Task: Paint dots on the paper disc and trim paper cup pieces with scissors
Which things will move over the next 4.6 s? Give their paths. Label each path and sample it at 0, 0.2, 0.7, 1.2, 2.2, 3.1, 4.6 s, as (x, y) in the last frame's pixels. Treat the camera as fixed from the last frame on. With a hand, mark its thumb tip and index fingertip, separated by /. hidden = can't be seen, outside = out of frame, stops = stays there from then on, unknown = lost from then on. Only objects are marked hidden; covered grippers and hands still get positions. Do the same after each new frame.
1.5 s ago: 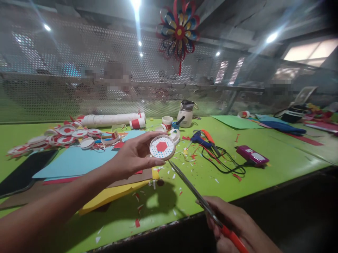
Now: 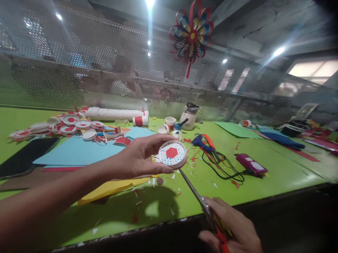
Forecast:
white paper cup base with red hexagon and blue dots: (173, 154) (173, 154) (173, 156) (174, 157) (174, 158) stops
large scissors with orange handle: (209, 214) (210, 215) (209, 214) (209, 216) (210, 219) (209, 222) (210, 226)
left hand: (171, 174)/(179, 143) (172, 172)/(179, 144) (175, 170)/(180, 150) (174, 175)/(179, 149) (176, 173)/(182, 153) (175, 182)/(184, 152) (177, 175)/(182, 157)
right hand: (204, 230)/(205, 203) (204, 226)/(205, 205) (204, 217)/(202, 203) (208, 217)/(202, 204) (205, 221)/(200, 207) (206, 225)/(200, 210) (203, 224)/(197, 213)

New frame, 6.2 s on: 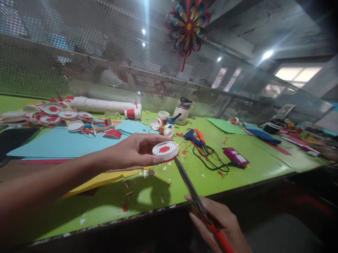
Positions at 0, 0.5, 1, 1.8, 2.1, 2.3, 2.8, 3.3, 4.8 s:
white paper cup base with red hexagon and blue dots: (165, 150) (165, 154) (165, 156) (166, 157) (166, 157) (166, 158) (166, 159) (166, 164) (171, 156)
large scissors with orange handle: (201, 209) (203, 213) (203, 214) (206, 216) (206, 216) (207, 216) (209, 218) (209, 223) (198, 210)
left hand: (166, 163)/(175, 147) (160, 170)/(176, 145) (161, 172)/(177, 147) (161, 173)/(179, 149) (161, 171)/(178, 150) (162, 170)/(178, 151) (162, 172)/(179, 151) (159, 183)/(180, 154) (175, 173)/(179, 144)
right hand: (192, 214)/(187, 205) (197, 221)/(188, 206) (197, 220)/(187, 207) (197, 222)/(189, 209) (197, 220)/(188, 208) (197, 219)/(189, 207) (198, 219)/(191, 212) (200, 223)/(190, 218) (193, 213)/(184, 199)

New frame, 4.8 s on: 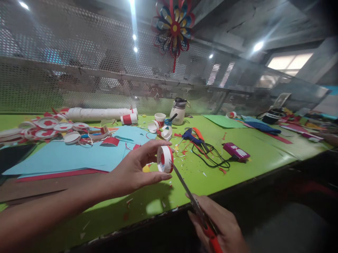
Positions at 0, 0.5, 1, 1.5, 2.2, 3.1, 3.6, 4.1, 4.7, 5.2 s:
white paper cup base with red hexagon and blue dots: (165, 160) (165, 158) (164, 157) (165, 159) (165, 159) (165, 158) (163, 166) (161, 171) stops
large scissors with orange handle: (199, 211) (199, 210) (198, 209) (199, 209) (203, 211) (217, 210) (216, 220) stops
left hand: (170, 176)/(172, 146) (170, 175)/(171, 145) (170, 174)/(170, 145) (172, 176)/(171, 146) (170, 173)/(171, 146) (167, 167)/(174, 149) (160, 163)/(178, 165) (159, 168)/(177, 174) stops
right hand: (194, 215)/(184, 201) (194, 214)/(185, 198) (198, 214)/(187, 198) (198, 215)/(187, 198) (195, 215)/(192, 218) (210, 226)/(198, 206) (222, 239)/(207, 216) unknown

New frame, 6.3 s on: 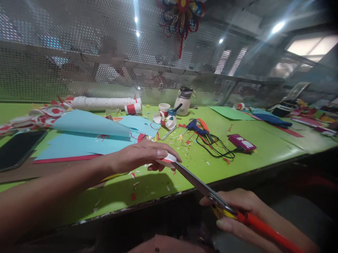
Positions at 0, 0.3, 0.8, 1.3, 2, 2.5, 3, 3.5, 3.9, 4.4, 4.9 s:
white paper cup base with red hexagon and blue dots: (167, 160) (168, 155) (170, 151) (168, 146) (167, 149) (167, 150) (166, 150) (167, 151) (168, 151) (170, 142) (166, 140)
large scissors with orange handle: (222, 204) (222, 203) (224, 205) (220, 200) (216, 198) (214, 199) (214, 200) (215, 200) (216, 201) (219, 191) (205, 191)
left hand: (169, 155)/(180, 161) (170, 151)/(179, 156) (169, 151)/(182, 148) (169, 151)/(179, 134) (171, 152)/(178, 138) (170, 153)/(178, 140) (170, 153)/(178, 140) (170, 154)/(177, 140) (171, 154)/(177, 143) (173, 154)/(177, 132) (168, 149)/(174, 128)
right hand: (219, 222)/(200, 208) (216, 221)/(199, 204) (220, 224)/(205, 200) (217, 217)/(207, 194) (207, 209)/(197, 194) (205, 207)/(193, 195) (205, 206)/(192, 194) (205, 206)/(201, 210) (207, 210)/(194, 196) (211, 197)/(200, 185) (199, 198)/(192, 182)

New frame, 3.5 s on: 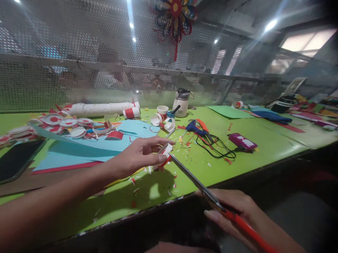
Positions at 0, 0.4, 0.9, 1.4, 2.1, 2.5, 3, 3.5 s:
white paper cup base with red hexagon and blue dots: (165, 155) (166, 155) (168, 145) (164, 144) stops
large scissors with orange handle: (217, 204) (218, 204) (221, 194) (207, 195) (202, 189) (204, 189) (204, 187) (203, 185)
left hand: (168, 158)/(176, 144) (169, 159)/(175, 146) (171, 158)/(175, 135) (166, 152)/(171, 131) (163, 153)/(169, 135) (166, 155)/(167, 135) stops
right hand: (207, 211)/(204, 215) (209, 215)/(196, 201) (213, 200)/(201, 189) (201, 202)/(193, 186) (206, 197)/(194, 178) (215, 199)/(197, 177) (219, 199)/(199, 175) (216, 198)/(199, 174)

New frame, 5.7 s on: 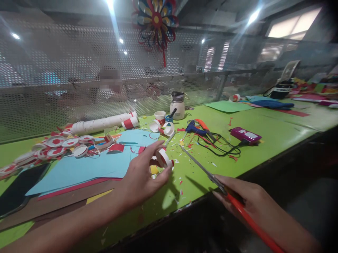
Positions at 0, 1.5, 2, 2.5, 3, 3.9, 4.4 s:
white paper cup base with red hexagon and blue dots: (164, 159) (169, 166) (170, 161) (169, 156) (162, 152) stops
large scissors with orange handle: (224, 191) (219, 188) (224, 194) (224, 202) (211, 195) stops
left hand: (169, 165)/(167, 144) (163, 158)/(180, 154) (168, 168)/(174, 147) (171, 167)/(172, 145) (166, 163)/(165, 142) (164, 162)/(165, 140) (165, 161)/(164, 143)
right hand: (222, 190)/(209, 178) (241, 199)/(213, 177) (228, 200)/(210, 188) (220, 207)/(207, 201) (223, 206)/(203, 184) (222, 205)/(202, 182) (228, 207)/(202, 182)

